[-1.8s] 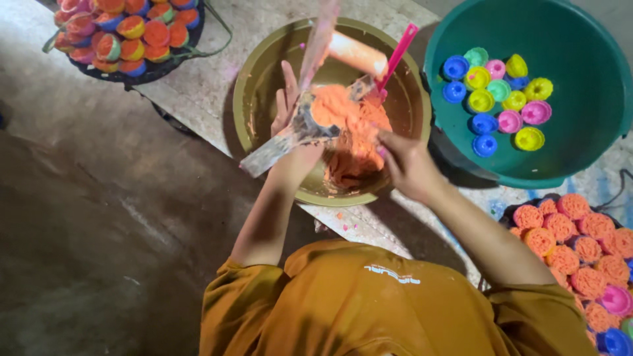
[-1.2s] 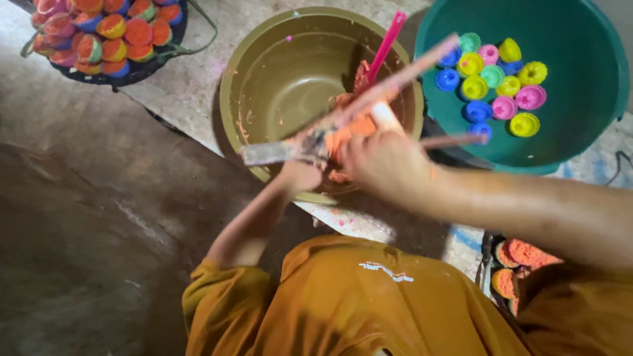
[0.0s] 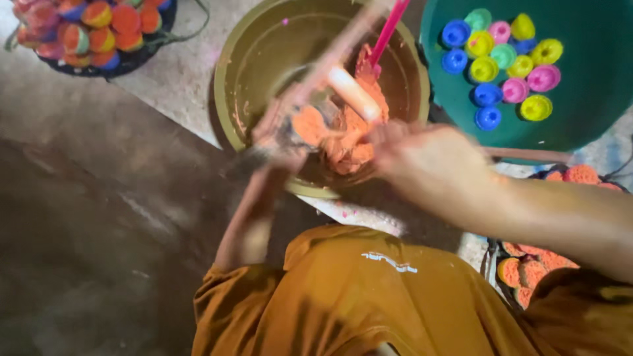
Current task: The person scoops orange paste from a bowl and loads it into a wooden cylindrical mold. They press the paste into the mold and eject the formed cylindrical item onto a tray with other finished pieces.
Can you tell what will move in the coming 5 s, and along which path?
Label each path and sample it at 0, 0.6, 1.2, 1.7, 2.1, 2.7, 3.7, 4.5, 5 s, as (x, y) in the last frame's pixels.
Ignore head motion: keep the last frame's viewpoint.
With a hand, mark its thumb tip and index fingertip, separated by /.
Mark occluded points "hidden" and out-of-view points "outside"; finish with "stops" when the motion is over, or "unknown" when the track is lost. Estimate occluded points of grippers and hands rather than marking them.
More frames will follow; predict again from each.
wooden dough press with brass barrel: (309, 111) (297, 98) (290, 81) (505, 259) (543, 324) outside outside outside outside
wooden spatula: (445, 148) (368, 133) (419, 147) (404, 134) stops
left hand: (296, 127)/(287, 99) (300, 89)/(287, 56) (311, 126)/(311, 104) (449, 253)/(464, 230) (549, 351)/(564, 342) outside outside (574, 341)/(580, 331) (591, 346)/outside
right hand: (393, 154)/(385, 133) (379, 148)/(373, 140) (401, 140)/(411, 96) (624, 302)/(606, 221) (583, 349)/(597, 322) outside outside outside outside

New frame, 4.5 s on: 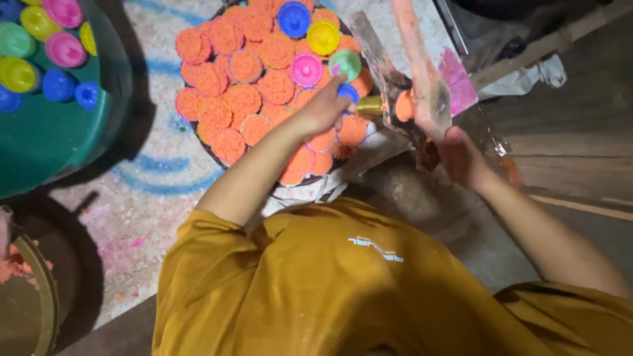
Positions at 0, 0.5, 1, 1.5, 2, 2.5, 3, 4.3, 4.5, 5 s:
wooden dough press with brass barrel: (410, 101) (420, 91) (375, 76) (358, 66) (356, 60) (366, 60) (373, 45) outside outside outside
left hand: (350, 97)/(351, 74) (337, 112)/(342, 57) (276, 12)/(303, 23) (272, 10)/(287, 19) (276, 4)/(290, 15) (285, 2)/(298, 10) (317, 36)/(343, 55) outside outside outside
right hand: (461, 133)/(423, 140) (470, 124)/(423, 118) (414, 77)/(426, 125) (394, 75)/(410, 108) (394, 66)/(414, 103) (402, 62)/(421, 98) (415, 60)/(412, 90) outside outside outside

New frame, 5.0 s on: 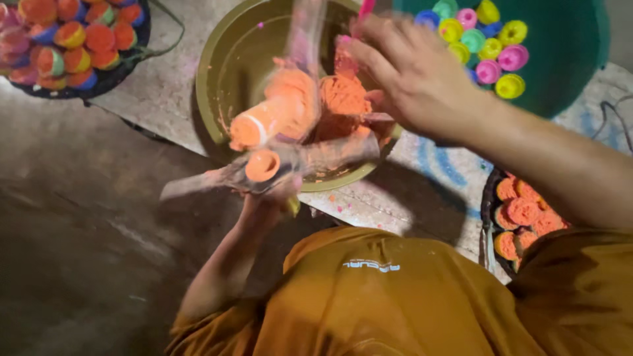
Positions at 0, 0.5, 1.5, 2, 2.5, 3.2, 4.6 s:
wooden dough press with brass barrel: (275, 143) (255, 131) (313, 113) (302, 114) (301, 114) (270, 95) (265, 79)
wooden spatula: (368, 117) (379, 102) (439, 34) (440, 99) (447, 99) (458, 89) (325, 118)
left hand: (299, 167)/(300, 156) (281, 148)/(275, 136) (311, 124)/(310, 95) (302, 128)/(292, 93) (296, 125)/(292, 94) (285, 112)/(271, 77) (273, 88)/(249, 57)
right hand: (383, 107)/(370, 69) (369, 109)/(361, 97) (384, 91)/(370, 82) (395, 123)/(389, 113) (411, 123)/(396, 111) (422, 104)/(413, 98) (336, 127)/(325, 101)

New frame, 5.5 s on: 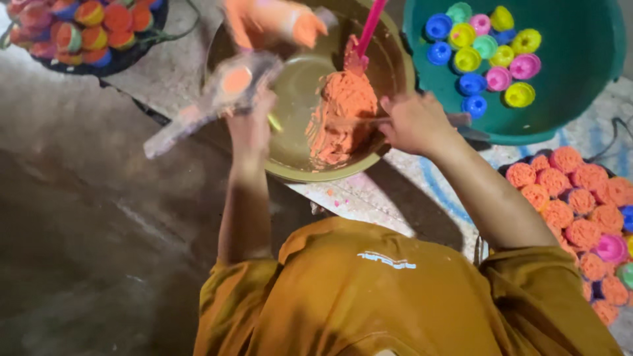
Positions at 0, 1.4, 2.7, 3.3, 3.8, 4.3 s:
wooden dough press with brass barrel: (242, 64) outside outside stops
wooden spatula: (391, 121) (354, 95) stops
round black tray of orange-filled molds: (579, 227) (579, 227) (531, 257) (526, 249) (506, 230) (494, 219)
left hand: (272, 99)/(268, 81) (516, 260)/(542, 225) (459, 299)/(461, 280) (507, 185)/(495, 168) (571, 105)/(553, 106) (609, 128)/(601, 106)
right hand: (381, 124)/(382, 103) outside outside outside outside outside

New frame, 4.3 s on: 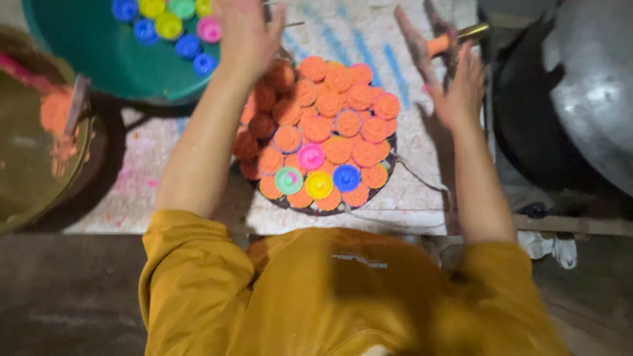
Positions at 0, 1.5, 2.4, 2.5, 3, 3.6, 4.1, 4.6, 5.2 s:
wooden dough press with brass barrel: (437, 45) (298, 116) (290, 108) (283, 108) (296, 108) (325, 102) (354, 107) (342, 116) (265, 129)
left hand: (285, 8)/outside (235, 89)/(245, 76) (238, 76)/(246, 72) (231, 72)/(238, 75) (243, 67)/(255, 70) (299, 121)/(307, 114) (286, 169)/(285, 162) (276, 166)/(281, 163) (193, 100)/(219, 106)
right hand: (424, 86)/(473, 39) (353, 129)/(363, 166) (336, 125)/(359, 150) (330, 125)/(350, 152) (343, 119)/(362, 152) (362, 124)/(360, 143) (393, 135)/(367, 139) (386, 139)/(357, 147) (323, 132)/(346, 159)

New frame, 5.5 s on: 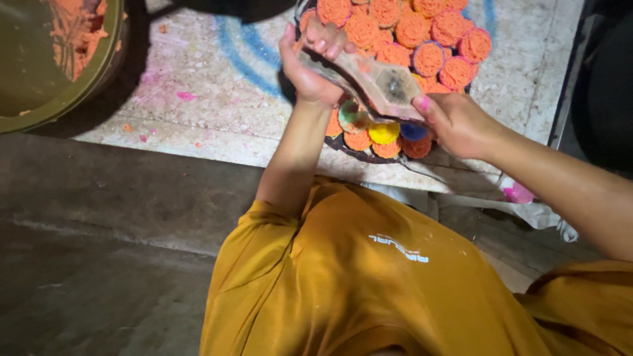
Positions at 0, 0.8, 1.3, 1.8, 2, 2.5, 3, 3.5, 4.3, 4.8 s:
wooden dough press with brass barrel: (376, 87) (370, 86) (381, 83) (381, 72) (399, 54) (285, 221) outside (79, 253) (126, 156) outside
wooden spatula: (87, 10) (87, 10) (87, 10) (87, 10) (87, 10) (87, 10) (87, 10) (87, 10) (87, 10) (115, 9)
left hand: (285, 27)/(309, 44) (281, 14)/(304, 34) (292, 10)/(313, 29) (326, 74)/(343, 80) (320, 114)/(330, 78) (344, 240)/(355, 229) outside/(244, 320) (91, 323)/(127, 278) (138, 214)/(136, 200) outside/(2, 159)
right hand: (420, 101)/(427, 124) (410, 100)/(416, 119) (417, 92)/(423, 111) (425, 92)/(427, 115) (438, 76)/(428, 103) (359, 236)/(362, 187) outside/(308, 311) (225, 180)/(232, 156) (196, 165)/(171, 209) (109, 63)/(65, 31)

